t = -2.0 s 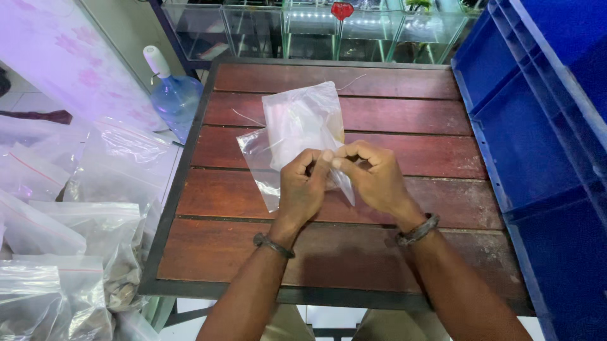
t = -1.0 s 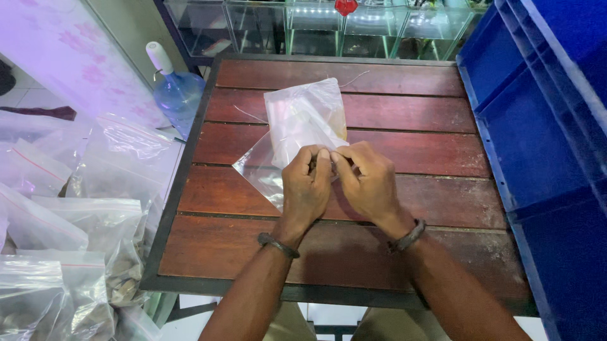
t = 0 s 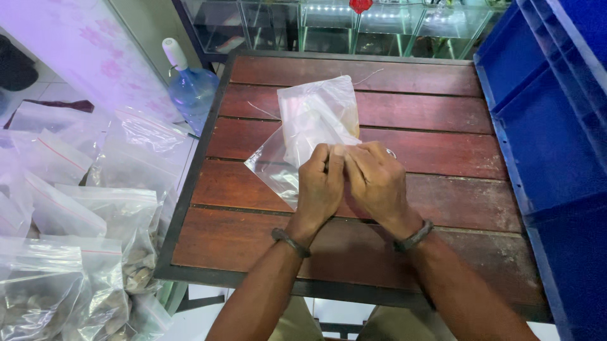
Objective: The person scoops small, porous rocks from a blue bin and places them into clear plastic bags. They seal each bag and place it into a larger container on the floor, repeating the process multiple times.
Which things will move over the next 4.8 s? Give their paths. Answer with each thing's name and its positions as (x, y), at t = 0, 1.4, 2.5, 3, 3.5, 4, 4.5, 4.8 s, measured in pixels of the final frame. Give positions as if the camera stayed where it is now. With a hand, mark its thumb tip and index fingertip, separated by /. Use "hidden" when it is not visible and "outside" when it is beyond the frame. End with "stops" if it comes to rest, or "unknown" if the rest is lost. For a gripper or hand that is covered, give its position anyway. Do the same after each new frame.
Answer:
clear zip bag: (299, 156) (316, 151) (361, 181) (536, 238) outside outside outside outside
left hand: (336, 146)/(339, 161) (325, 151)/(317, 167) (319, 186)/(321, 163) (564, 212)/(536, 198) outside outside outside outside
right hand: (347, 154)/(343, 152) (374, 138)/(372, 139) (403, 158)/(378, 136) outside/(569, 201) outside outside outside outside

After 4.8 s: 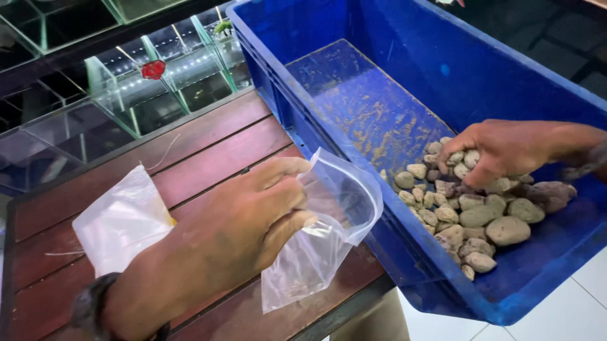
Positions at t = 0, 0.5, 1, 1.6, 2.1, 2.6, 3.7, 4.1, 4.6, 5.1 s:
clear zip bag: (321, 232) (323, 235) (304, 233) (303, 230) (295, 229) (312, 205) (322, 198) (318, 205) (314, 213) (307, 218)
handful of porous rocks: (465, 163) (327, 98) (314, 135) (289, 247) (293, 252) (312, 238) (319, 229) (311, 241) (306, 245) hidden
handful of porous rocks: hidden hidden hidden hidden hidden hidden (418, 194) (427, 177) (308, 154) hidden
left hand: (311, 217)/(290, 219) (308, 187)/(284, 193) (292, 191)/(281, 199) (283, 202)/(280, 206) (286, 205)/(281, 205) (283, 215)/(280, 206) (299, 210)/(299, 205) (298, 213)/(297, 214) (297, 211)/(301, 195) (289, 217)/(291, 215)
right hand: (469, 182)/(441, 169) (310, 138)/(291, 100) (298, 177)/(294, 159) (288, 147)/(331, 149) (253, 120)/(281, 163) (427, 193)/(414, 146) (425, 226)/(401, 213) (429, 196)/(412, 192) (308, 197)/(283, 175) (261, 162)/(301, 170)

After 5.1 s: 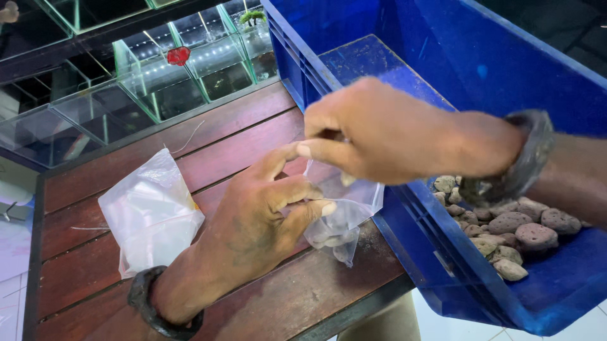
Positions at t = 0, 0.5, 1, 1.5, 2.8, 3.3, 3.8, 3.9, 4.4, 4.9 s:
clear zip bag: (341, 210) (325, 203) (282, 197) (278, 242) (269, 241) (249, 256) (219, 263) (209, 262) (207, 225) (220, 217)
left hand: (324, 208)/(325, 206) (303, 229)/(310, 195) (232, 196)/(226, 196) (230, 236)/(220, 244) (235, 237)/(226, 242) (211, 242)/(199, 255) (152, 243)/(148, 249) (143, 238)/(139, 244) (177, 206)/(174, 202) (195, 218)/(198, 217)
right hand: (299, 151)/(338, 162) (344, 217)/(362, 214) (341, 162)/(350, 161) (418, 112)/(423, 125) (332, 212)/(317, 201) (238, 222)/(229, 201) (264, 220)/(292, 204) (253, 205)/(266, 194) (202, 229)/(188, 193) (240, 191)/(243, 208)

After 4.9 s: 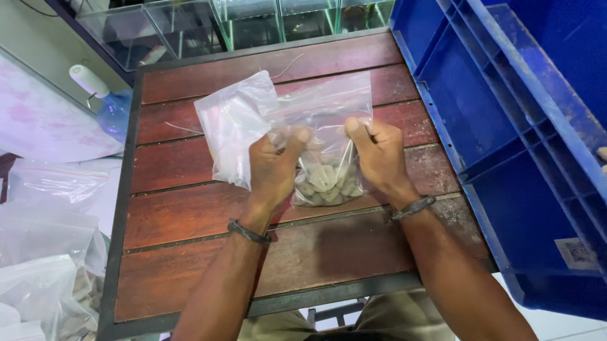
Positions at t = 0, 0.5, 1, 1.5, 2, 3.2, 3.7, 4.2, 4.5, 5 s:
clear zip bag: (327, 142) (326, 145) (327, 154) (325, 158) (325, 155) (325, 154) (237, 239) outside outside outside
left hand: (310, 134)/(310, 135) (302, 129)/(304, 135) (312, 125)/(311, 127) (324, 127)/(322, 115) (262, 125)/(264, 118) (312, 138)/(302, 105) outside/(197, 266) outside outside outside
right hand: (351, 123)/(349, 141) (348, 125)/(349, 125) (347, 112)/(351, 103) (333, 123)/(335, 115) (330, 119)/(334, 115) (345, 152)/(348, 161) (326, 245)/(303, 228) outside outside outside

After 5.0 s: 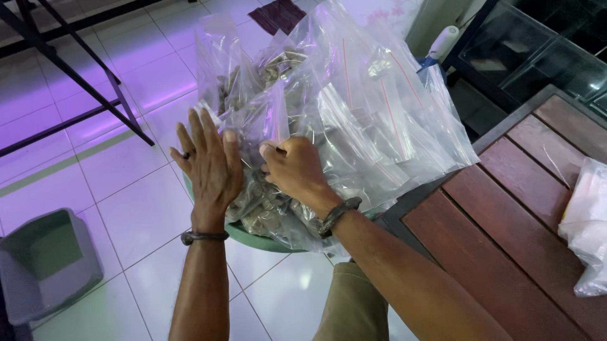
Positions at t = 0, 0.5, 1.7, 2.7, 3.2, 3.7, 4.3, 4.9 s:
clear zip bag: (261, 142) (315, 125) hidden hidden hidden hidden hidden hidden
pack of empty plastic bags: (586, 223) (586, 223) outside outside outside stops
left hand: (229, 133)/(204, 112) (300, 157)/(281, 131) (602, 271)/outside (587, 243)/(580, 245) outside outside outside outside
right hand: (260, 145)/(264, 154) (459, 200)/(450, 191) outside outside outside outside outside outside

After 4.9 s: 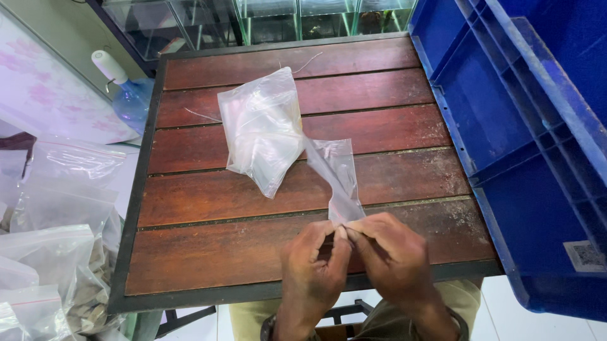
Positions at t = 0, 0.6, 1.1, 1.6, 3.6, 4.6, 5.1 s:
clear zip bag: (337, 180) (334, 177) (367, 178) (456, 146) hidden outside (605, 160)
left hand: (342, 233)/(342, 229) (348, 230)/(342, 235) (347, 197)/(336, 199) (429, 187)/(401, 177) unknown
right hand: (350, 232)/(347, 230) (360, 223)/(354, 226) (425, 185)/(415, 190) (518, 157)/(495, 127) outside outside (606, 176)/(577, 128)

